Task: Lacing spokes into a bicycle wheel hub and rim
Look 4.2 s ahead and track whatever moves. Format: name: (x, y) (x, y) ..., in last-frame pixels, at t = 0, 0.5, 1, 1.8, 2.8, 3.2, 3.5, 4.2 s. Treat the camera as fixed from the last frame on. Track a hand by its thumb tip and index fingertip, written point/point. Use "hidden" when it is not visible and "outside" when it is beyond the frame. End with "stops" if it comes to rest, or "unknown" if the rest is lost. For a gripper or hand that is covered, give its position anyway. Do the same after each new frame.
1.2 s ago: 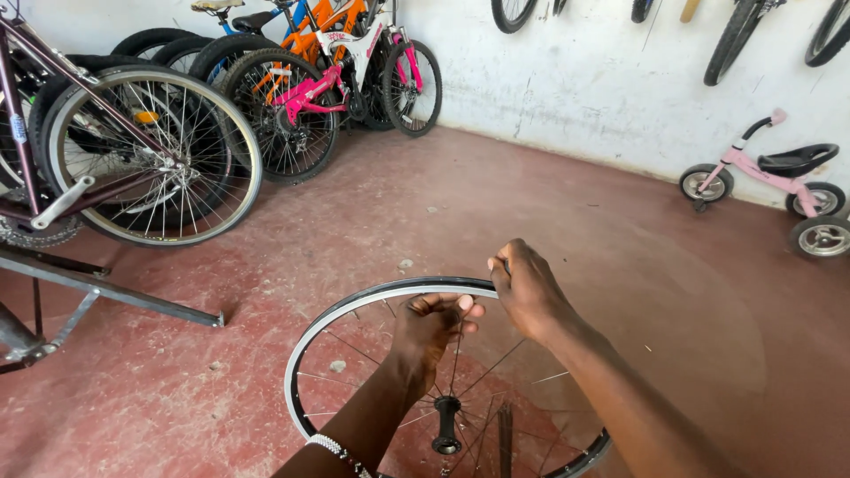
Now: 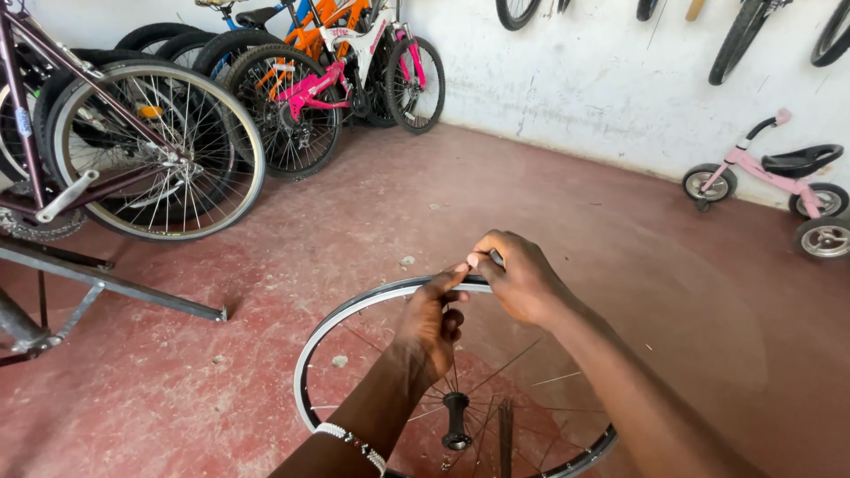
left hand: (464, 273)/(466, 268) (473, 274)/(470, 275) (469, 275)/(466, 277) (475, 276)/(472, 276) (478, 280)/(477, 278) stops
right hand: (480, 263)/(478, 259) (486, 262)/(483, 266) (489, 273)/(487, 264) (486, 271)/(485, 265) (490, 269)/(495, 260) (493, 270)/(495, 261) (492, 272)/(491, 259) (514, 283)/(536, 282)

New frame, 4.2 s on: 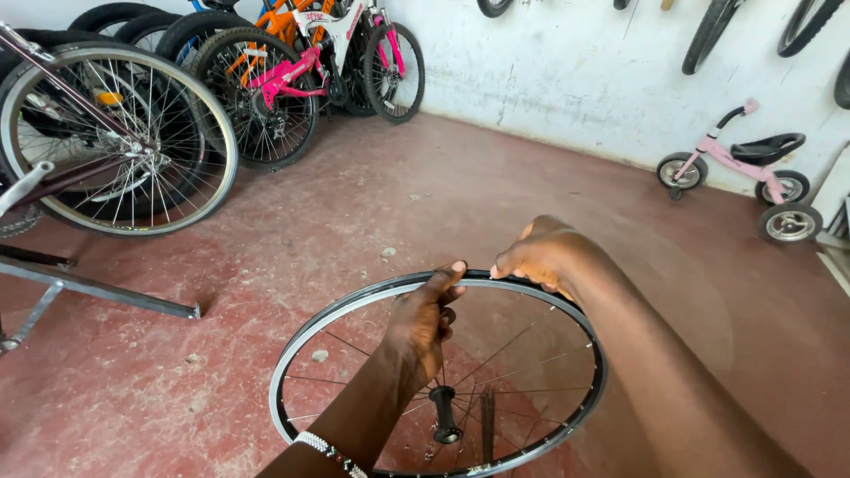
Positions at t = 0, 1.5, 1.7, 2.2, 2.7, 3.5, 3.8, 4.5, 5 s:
left hand: (464, 269)/(460, 272) (470, 275)/(473, 281) (465, 272)/(468, 282) (443, 253)/(441, 276) (438, 287)/(448, 288) (449, 289)/(452, 279) stops
right hand: (496, 271)/(518, 270) (502, 284)/(509, 280) (496, 280)/(505, 277) (487, 277)/(470, 271) (478, 284)/(472, 276) (477, 280)/(462, 277) stops

